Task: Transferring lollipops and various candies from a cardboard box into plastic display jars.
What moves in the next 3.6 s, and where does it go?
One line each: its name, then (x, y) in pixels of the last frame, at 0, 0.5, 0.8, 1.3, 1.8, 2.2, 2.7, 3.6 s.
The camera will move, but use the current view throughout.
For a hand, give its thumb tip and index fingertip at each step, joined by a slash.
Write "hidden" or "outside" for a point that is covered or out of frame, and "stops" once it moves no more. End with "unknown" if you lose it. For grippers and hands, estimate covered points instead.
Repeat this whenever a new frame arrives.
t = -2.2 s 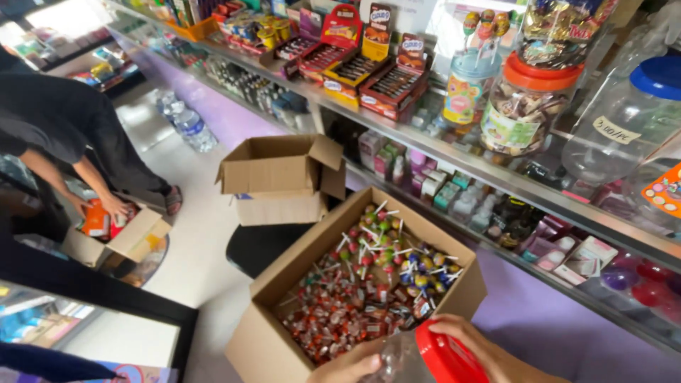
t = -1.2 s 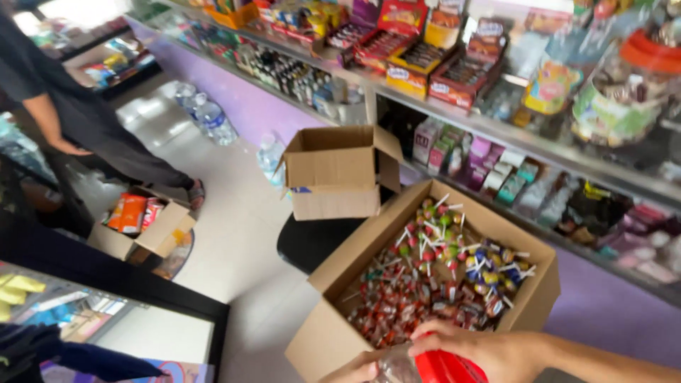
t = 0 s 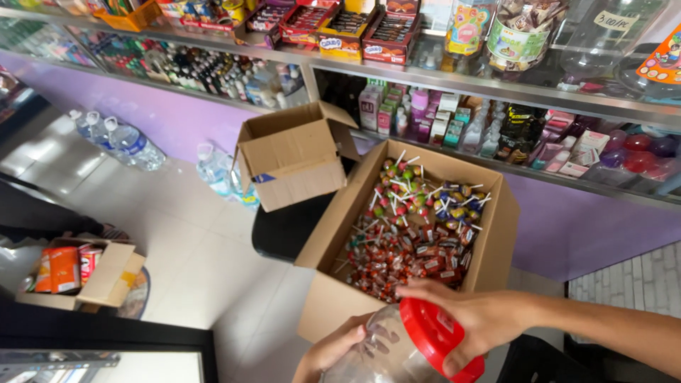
clear plastic jar: (381, 354) (360, 363) (369, 358) (380, 356) (375, 351) (382, 336) (395, 235) (534, 177)
red jar lid: (441, 337) (429, 346) (432, 338) (445, 341) (442, 335) (474, 267) (514, 222) (522, 134)
left hand: (358, 329)/(390, 315) (341, 337)/(384, 317) (347, 336)/(380, 314) (361, 334)/(399, 326) (356, 328)/(392, 317) (333, 304)/(358, 295) (370, 276)/(347, 226) (539, 215)/(529, 158)
right hand: (455, 373)/(402, 285) (484, 381)/outside (443, 381)/(386, 287) (493, 382)/outside (466, 374)/(411, 290) (516, 293)/(447, 234) (557, 202)/(484, 191) (581, 103)/(517, 107)

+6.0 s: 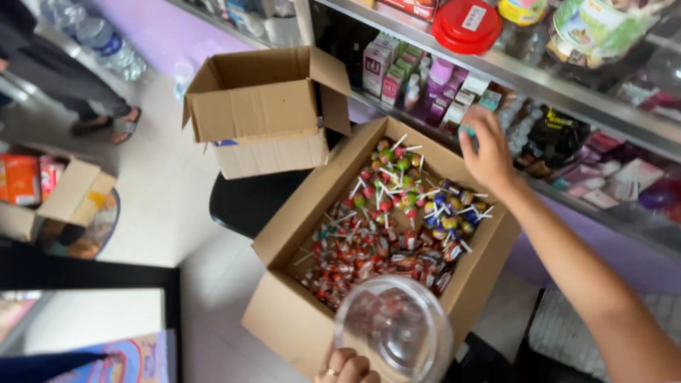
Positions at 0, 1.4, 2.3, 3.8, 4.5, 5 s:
clear plastic jar: (392, 332) (250, 183) (255, 178) (256, 180) (252, 184) (259, 189)
handful of brown wrapped candies: hidden hidden (418, 258) (255, 196) hidden hidden
handful of brown wrapped candies: hidden hidden hidden hidden (415, 261) (413, 247)
left hand: (372, 378)/(367, 376) (257, 217)/(242, 211) (250, 222)/(240, 211) (243, 211)/(230, 203) (243, 207)/(233, 204) (252, 210)/(241, 206)
right hand: (463, 131)/(464, 120) (423, 277)/(442, 261) (410, 270)/(420, 252) (245, 211)/(257, 194) (420, 257)/(439, 253) (397, 249)/(433, 244)

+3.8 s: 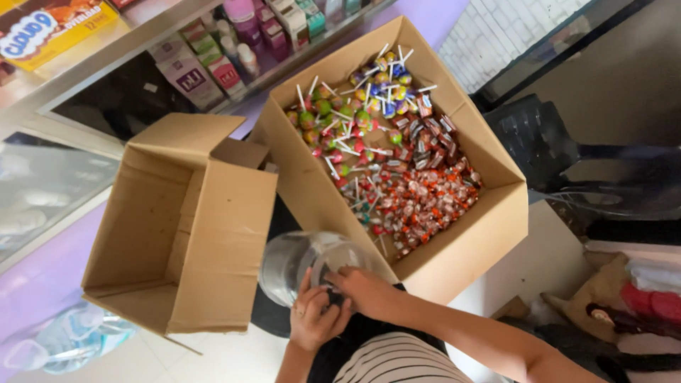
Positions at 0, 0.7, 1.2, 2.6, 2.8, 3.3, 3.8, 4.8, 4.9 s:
handful of brown wrapped candies: hidden (417, 150) (405, 146) (327, 272) (335, 280) hidden hidden hidden hidden
handful of brown wrapped candies: hidden hidden hidden hidden hidden (418, 134) (412, 160) (340, 270) (334, 280)
left hand: (348, 298)/(335, 312) (347, 296)/(340, 307) (346, 288)/(336, 301) (341, 289)/(334, 299) (343, 288)/(336, 298) (340, 289)/(335, 298) (342, 286)/(336, 296) (331, 286)/(325, 298) (332, 288)/(326, 299)
right hand: (343, 297)/(326, 277) (417, 144)/(420, 125) (401, 160)/(410, 126) (331, 281)/(327, 281) (328, 271)/(322, 269) (417, 136)/(417, 132) (410, 160)/(409, 152) (345, 267)/(346, 258) (340, 275)/(338, 267)

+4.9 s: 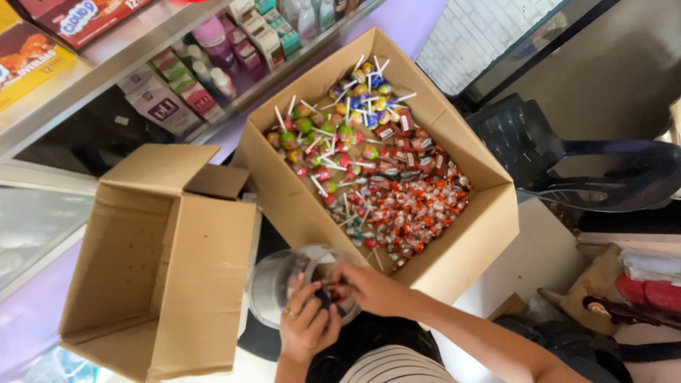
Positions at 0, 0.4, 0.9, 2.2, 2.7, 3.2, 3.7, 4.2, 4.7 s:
clear plastic jar: (303, 287) (307, 288) (305, 286) (305, 288) (308, 279) (312, 273) (308, 272) (303, 275) (306, 278)
handful of brown wrapped candies: hidden hidden (404, 166) (324, 280) hidden hidden hidden hidden hidden
handful of brown wrapped candies: hidden hidden hidden hidden (417, 147) (411, 154) (419, 156) (323, 264) hidden
left hand: (331, 300)/(326, 312) (333, 305)/(330, 313) (334, 305)/(329, 317) (330, 302)/(326, 311) (330, 291)/(328, 299) (332, 283)/(331, 289) (326, 283)/(324, 291) (330, 287)/(327, 294) (330, 289)/(328, 298)
right hand: (339, 284)/(337, 276) (373, 233)/(367, 231) (408, 188)/(408, 154) (344, 302)/(327, 269) (422, 149)/(421, 133) (413, 159)/(412, 142) (428, 141)/(427, 142) (338, 270)/(336, 259) (395, 160)/(391, 141)

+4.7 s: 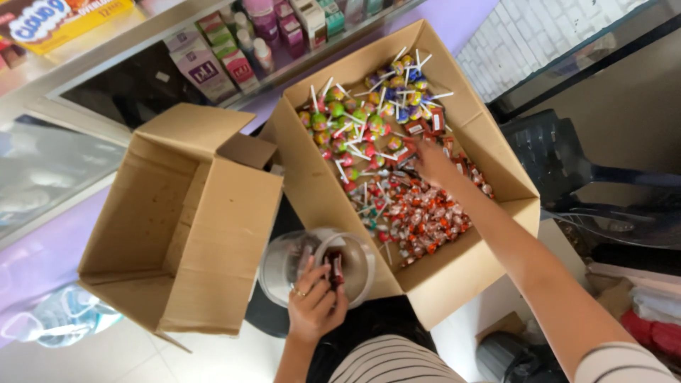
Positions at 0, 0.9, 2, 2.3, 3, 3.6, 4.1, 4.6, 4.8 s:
handful of brown wrapped candies: (406, 154) (370, 247) hidden hidden hidden hidden hidden hidden hidden
handful of brown wrapped candies: hidden hidden (431, 128) (437, 131) (440, 133) (346, 244) hidden hidden hidden
handful of brown wrapped candies: hidden hidden hidden hidden hidden hidden (418, 154) (433, 153) (437, 143)
left hand: (338, 283)/(336, 292) (337, 278)/(333, 292) (332, 278)/(330, 289) (333, 274)/(331, 285) stops
right hand: (414, 161)/(413, 142) (363, 252)/(360, 233) (439, 139)/(423, 119) (444, 141)/(437, 130) (437, 140)/(444, 130) (360, 253)/(350, 241) (421, 170)/(413, 147) (430, 158)/(431, 151) (434, 147)/(437, 137)

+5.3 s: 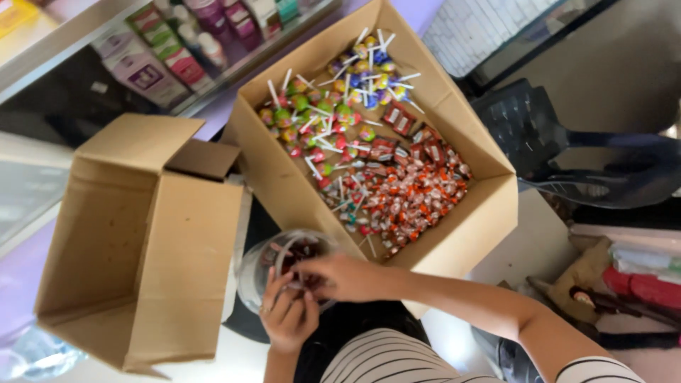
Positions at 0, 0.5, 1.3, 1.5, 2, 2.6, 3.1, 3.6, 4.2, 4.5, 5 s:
clear plastic jar: (287, 273) (293, 271) (296, 259) (298, 258) (296, 261) (297, 271) (296, 268) (293, 269) (294, 272) (293, 268) (294, 266)
handful of brown wrapped candies: hidden (393, 118) (406, 132) (384, 152) (292, 285) hidden hidden hidden hidden hidden hidden
handful of brown wrapped candies: hidden hidden hidden hidden hidden (392, 145) (387, 143) (312, 273) hidden hidden hidden
handful of brown wrapped candies: hidden hidden hidden hidden hidden hidden hidden hidden (450, 152) (437, 146) (435, 125)
left hand: (306, 289)/(305, 303) (301, 293)/(302, 301) (307, 279)/(305, 288) (307, 278)/(305, 290) (302, 294)/(301, 302) (301, 292)/(300, 308) (305, 290)/(302, 303) (305, 297)/(303, 302) (302, 296)/(301, 310) (302, 292)/(301, 305) (302, 289)/(301, 301)
right hand: (311, 292)/(301, 276) (394, 135)/(388, 121) (402, 137)/(410, 129) (381, 162)/(381, 152) (292, 300)/(285, 294) (393, 149)/(395, 135) (383, 148)/(385, 137) (319, 291)/(317, 272) (446, 151)/(458, 149) (431, 155)/(437, 142) (432, 135)/(431, 123)

